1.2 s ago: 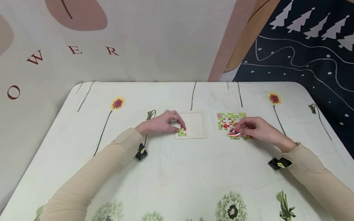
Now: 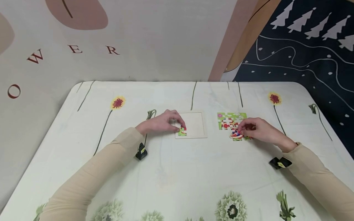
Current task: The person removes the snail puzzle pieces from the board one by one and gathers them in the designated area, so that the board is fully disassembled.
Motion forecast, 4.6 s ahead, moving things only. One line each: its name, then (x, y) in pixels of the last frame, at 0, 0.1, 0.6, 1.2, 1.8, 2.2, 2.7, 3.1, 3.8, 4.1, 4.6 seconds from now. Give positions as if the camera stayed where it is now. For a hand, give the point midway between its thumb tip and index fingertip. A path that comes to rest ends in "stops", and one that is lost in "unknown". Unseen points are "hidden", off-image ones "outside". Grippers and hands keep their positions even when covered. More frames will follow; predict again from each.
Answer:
green corner puzzle piece: (183, 132) (183, 132) (183, 132) (183, 132) (183, 132) (183, 132) (182, 131) (182, 131) (189, 131) (194, 131) (205, 129)
left hand: (177, 129) (177, 129) (177, 129) (176, 129) (174, 122) stops
right hand: (235, 132) (235, 132) (234, 131) (213, 129) (190, 131) (183, 130) (182, 130) (181, 130) (187, 128) (193, 127) (205, 126)

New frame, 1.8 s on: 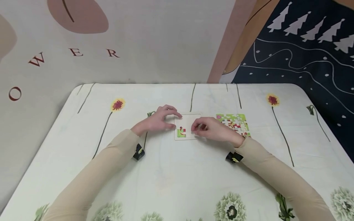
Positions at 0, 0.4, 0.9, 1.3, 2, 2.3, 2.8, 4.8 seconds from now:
green corner puzzle piece: (181, 133) (181, 133) (182, 133) (182, 132) (188, 132) (193, 132) (204, 130) (224, 136)
right hand: (189, 133) (183, 131) (181, 132) (181, 131) (187, 129) (192, 129) (204, 127) (221, 134)

